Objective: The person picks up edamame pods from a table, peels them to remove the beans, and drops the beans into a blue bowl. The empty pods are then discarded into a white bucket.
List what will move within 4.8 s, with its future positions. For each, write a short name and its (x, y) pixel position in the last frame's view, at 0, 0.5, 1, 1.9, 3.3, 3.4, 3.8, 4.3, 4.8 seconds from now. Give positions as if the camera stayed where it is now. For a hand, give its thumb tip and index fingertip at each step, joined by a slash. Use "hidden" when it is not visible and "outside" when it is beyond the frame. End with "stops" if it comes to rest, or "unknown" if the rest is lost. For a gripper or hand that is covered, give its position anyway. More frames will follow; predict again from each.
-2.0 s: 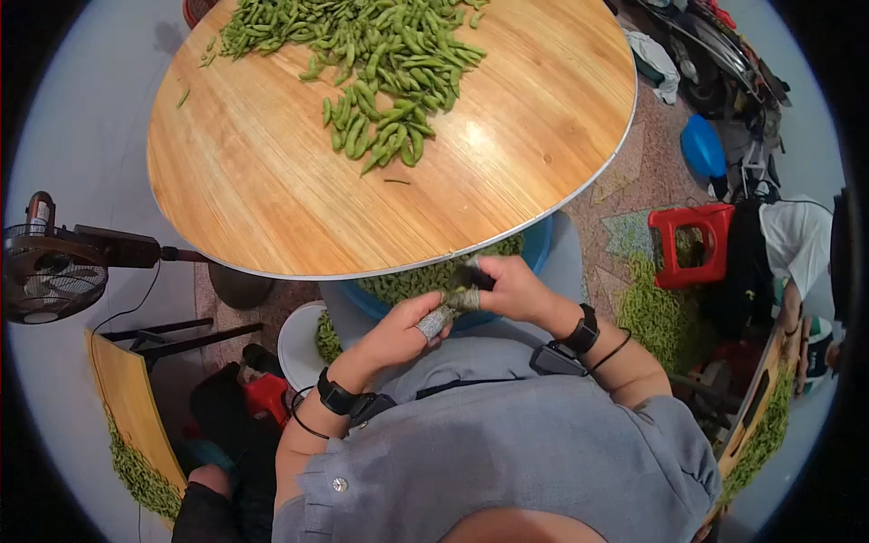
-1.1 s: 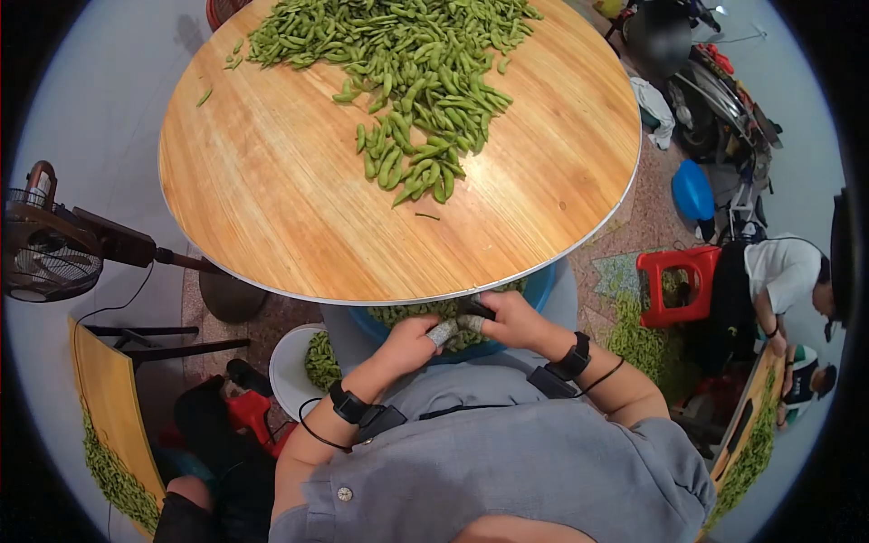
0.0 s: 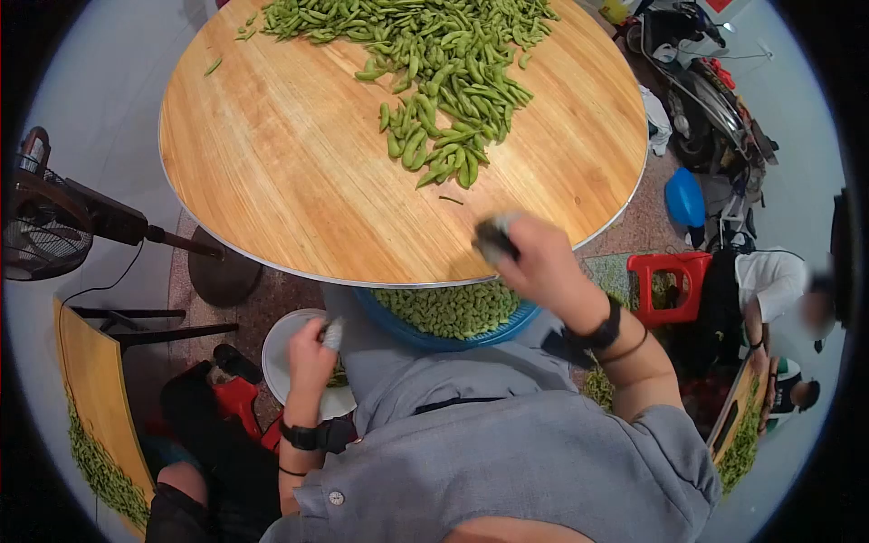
small black cutting tool: (496, 242) (469, 236) (473, 286) (457, 302) (462, 312) (461, 315) (464, 308) (483, 306) (450, 210)
green edamame pod: (429, 176) (439, 247) (442, 277) (430, 302) (446, 326) (446, 330) (440, 320) (453, 325) hidden
left hand: (338, 328)/(329, 328) (385, 300)/(379, 280) (436, 306)/(439, 301) (408, 313)/(427, 323) (436, 339)/(437, 341) (436, 337)/(439, 336) (430, 321)/(426, 318) (445, 319)/(450, 323) (304, 357)/(300, 345)
right hand: (488, 250)/(491, 235) (467, 249)/(464, 232) (480, 304)/(450, 270) (458, 312)/(436, 308) (462, 332)/(467, 317) (466, 327)/(471, 313) (465, 317)/(469, 305) (466, 319)/(470, 316) (464, 221)/(470, 212)

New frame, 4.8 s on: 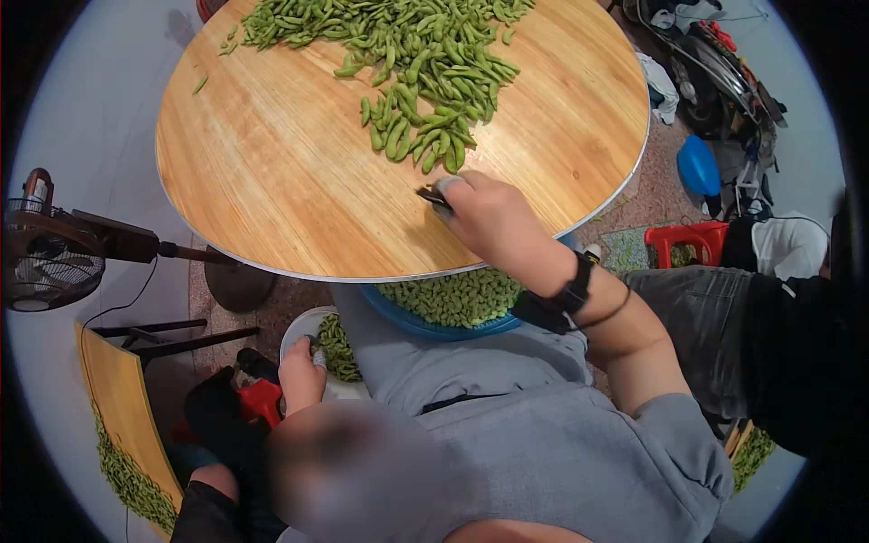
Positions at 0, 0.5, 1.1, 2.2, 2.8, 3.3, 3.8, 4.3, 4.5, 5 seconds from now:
small black cutting tool: (434, 198) (571, 219) (615, 226) (512, 215) (524, 274) (523, 283) (517, 293) (528, 288) (507, 291) (506, 268)
thin dark stem: (430, 186) (562, 201) hidden hidden hidden hidden hidden hidden hidden hidden
green edamame pod: hidden hidden hidden (484, 250) (496, 260) (498, 279) (494, 285) (491, 300) (492, 307) (470, 306)
left hand: (313, 356)/(308, 344) (381, 248)/(379, 231) (446, 122)/(440, 106) (474, 271)/(469, 265) (486, 292)/(493, 283) (488, 303)/(490, 301) (470, 309)/(474, 301) (474, 325)/(486, 322) (480, 331)/(492, 328) (456, 324)/(463, 327)
right hand: (450, 208)/(455, 198) (577, 229)/(579, 215) (613, 235)/(619, 221) (498, 237)/(496, 230) (537, 299)/(502, 282) (535, 300)/(497, 276) (518, 311)/(494, 293) (518, 312)/(506, 303) (502, 310)/(508, 289) (514, 279)/(508, 263)

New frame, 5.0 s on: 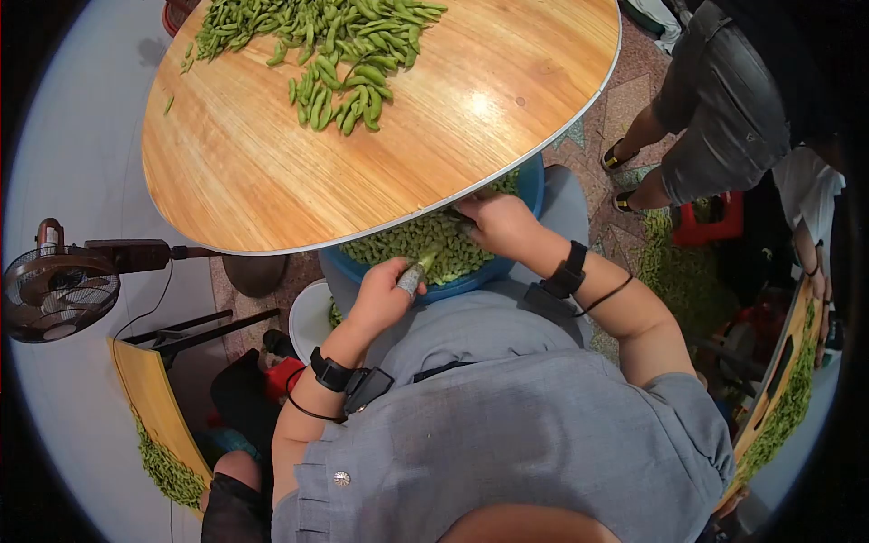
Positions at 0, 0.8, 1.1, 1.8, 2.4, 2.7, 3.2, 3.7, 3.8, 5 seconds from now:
small black cutting tool: (460, 217) (475, 219) (461, 227) (378, 78) (522, 100) (626, 193) (472, 184) (425, 174) (426, 178) (432, 222)
green edamame pod: (425, 262) (447, 253) (443, 250) hidden hidden hidden hidden hidden hidden hidden
green edamame pod: hidden hidden hidden hidden hidden hidden (292, 115) (378, 199) (381, 210) (408, 219)
left hand: (411, 283)/(419, 284) (430, 264)/(433, 264) (429, 259)/(431, 261) (300, 323)/(291, 317) (299, 149)/(295, 141) (316, 110)/(307, 107) (305, 109)/(298, 109) (353, 196)/(373, 194) (365, 206)/(386, 215) (398, 241)/(401, 241)
right hand: (471, 228)/(462, 211) (455, 230)/(455, 234) (449, 251)/(453, 243) (376, 90)/(374, 75) (508, 112)/(509, 98) (622, 206)/(631, 191) (467, 200)/(454, 178) (409, 189)/(397, 165) (411, 198)/(388, 173) (448, 236)/(404, 220)

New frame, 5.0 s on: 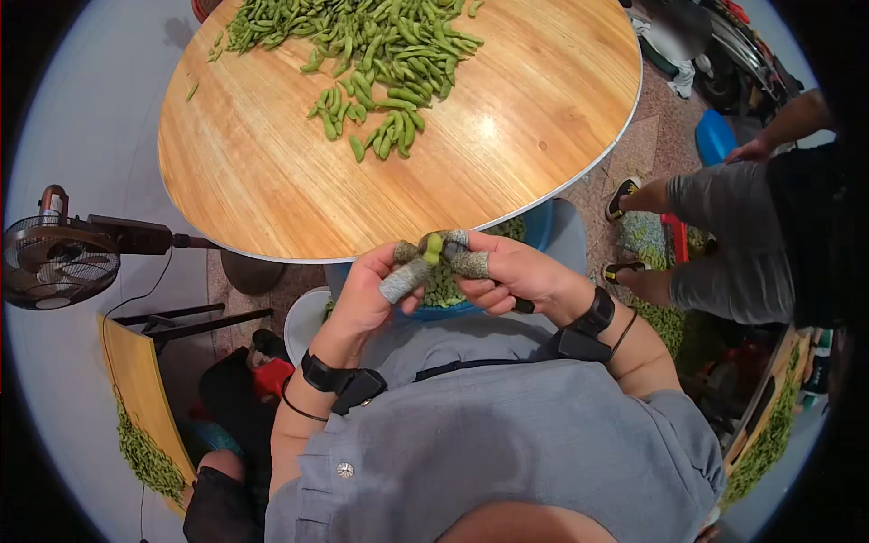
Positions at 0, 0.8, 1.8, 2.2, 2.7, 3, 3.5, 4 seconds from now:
small black cutting tool: (456, 254) (471, 270) (469, 261) (480, 263) (424, 112) (434, 116) (452, 182) (461, 189)
green edamame pod: (433, 248) (455, 288) (453, 290) (374, 280) hidden hidden hidden hidden
green edamame pod: hidden hidden hidden hidden hidden hidden (418, 186) (424, 218)
left hand: (422, 267)/(423, 267) (445, 304)/(451, 307) (445, 302)/(454, 300) (370, 297)/(365, 294) (322, 313)/(311, 309) (407, 278)/(402, 263) (390, 211)/(389, 194) (410, 238)/(420, 239)
right hand: (470, 269)/(430, 249) (467, 294)/(474, 268) (450, 278)/(453, 273) (479, 267)/(474, 252) (424, 122)/(432, 113) (431, 133)/(444, 123) (447, 195)/(444, 171) (447, 213)/(430, 195)

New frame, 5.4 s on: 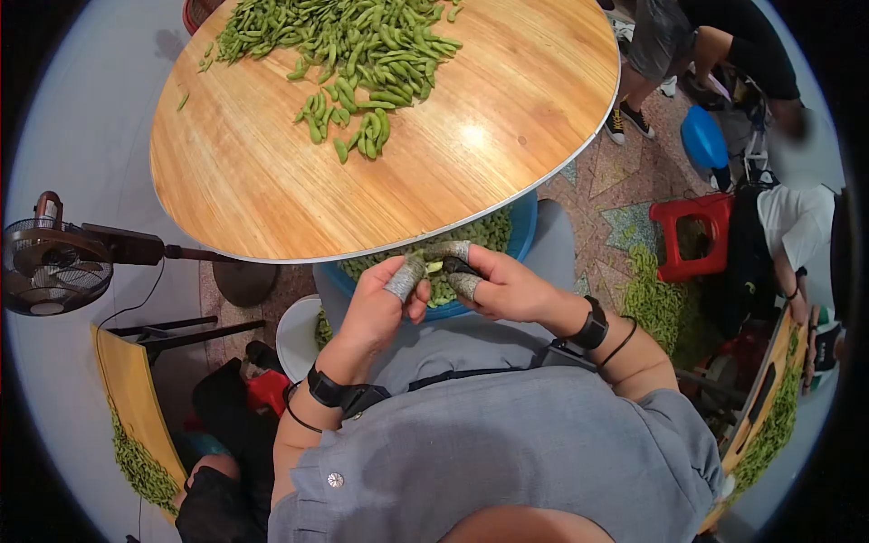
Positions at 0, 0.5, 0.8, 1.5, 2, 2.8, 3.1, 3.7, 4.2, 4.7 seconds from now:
small black cutting tool: (460, 266) (463, 259) (483, 243) (409, 136) (399, 125) (430, 142) (432, 198) (440, 236) (438, 249) (445, 257)
green edamame pod: hidden hidden hidden hidden hidden (406, 165) (393, 181) (409, 228) (413, 248) (424, 254)
left hand: (421, 277)/(426, 278) (415, 297)/(423, 288) (316, 337)/(313, 314) (368, 273)/(367, 259) (357, 220)/(361, 207) (352, 269)/(357, 252) (402, 212)/(423, 199) (408, 257)/(415, 270) (411, 278)/(408, 267) (411, 279)/(404, 274)
right hand: (457, 284)/(432, 264) (466, 278)/(470, 262) (483, 255)/(489, 239) (399, 161)/(408, 157) (392, 144)/(409, 134) (420, 163)/(433, 143) (426, 213)/(423, 180) (449, 255)/(416, 235) (438, 259)/(400, 238) (450, 275)/(423, 261)

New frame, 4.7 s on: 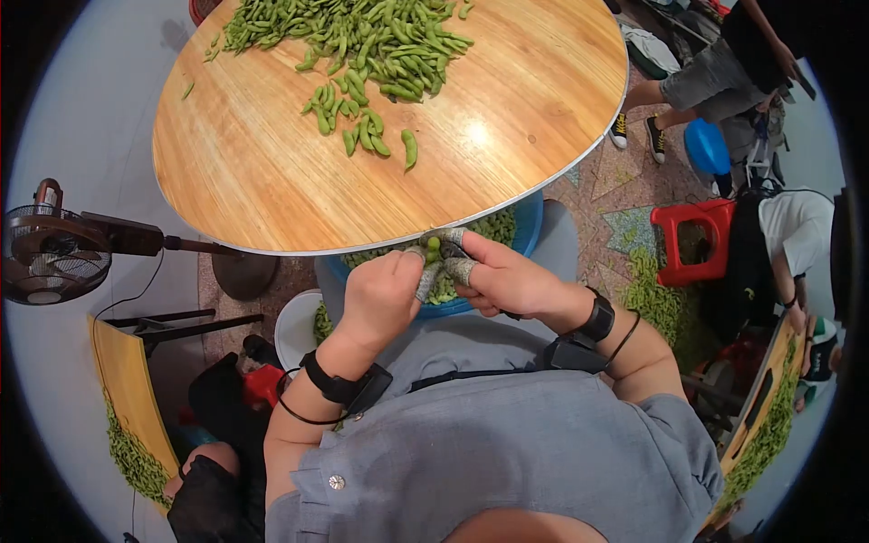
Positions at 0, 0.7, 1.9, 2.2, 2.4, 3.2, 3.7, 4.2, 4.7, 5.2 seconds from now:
small black cutting tool: (455, 252) (477, 252) (486, 243) (447, 245) (421, 132) (465, 247) (466, 250) (467, 257) (478, 260) (471, 256)
green edamame pod: (433, 248) (444, 259) (412, 268) (367, 280) hidden hidden hidden hidden hidden hidden
green edamame pod: (410, 148) (410, 148) (410, 148) (410, 148) (408, 146) (432, 233) (442, 247) (445, 254) (453, 256) (453, 269)
left hand: (418, 274)/(412, 269) (430, 282)/(437, 281) (394, 283)/(395, 287) (356, 297)/(353, 293) (306, 335)/(299, 327) (429, 255)/(438, 248) (431, 265)/(430, 252) (436, 270)/(428, 265) (444, 273)/(445, 274) (440, 298)/(448, 293)
right hand: (459, 271)/(432, 256) (471, 270)/(482, 253) (486, 254)/(494, 247) (445, 260)/(450, 248) (412, 149)/(431, 139) (472, 263)/(450, 235) (471, 266)/(441, 245) (470, 273)/(447, 257) (480, 274)/(463, 260) (471, 279)/(477, 256)

